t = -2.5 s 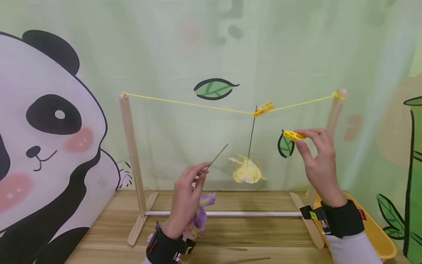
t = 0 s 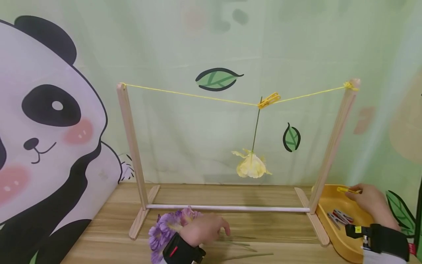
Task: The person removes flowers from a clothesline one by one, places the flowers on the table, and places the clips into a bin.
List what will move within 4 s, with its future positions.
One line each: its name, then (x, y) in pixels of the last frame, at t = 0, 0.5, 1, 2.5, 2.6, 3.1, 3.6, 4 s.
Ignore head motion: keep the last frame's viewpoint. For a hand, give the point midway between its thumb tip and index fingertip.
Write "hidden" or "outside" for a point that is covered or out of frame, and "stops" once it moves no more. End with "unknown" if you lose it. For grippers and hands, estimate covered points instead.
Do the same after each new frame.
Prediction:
yellow clothespin: (347, 190) (343, 210) (338, 232) stops
left hand: (219, 226) (226, 222) (231, 223) (228, 170) (227, 165) (233, 140) (246, 129) (251, 122)

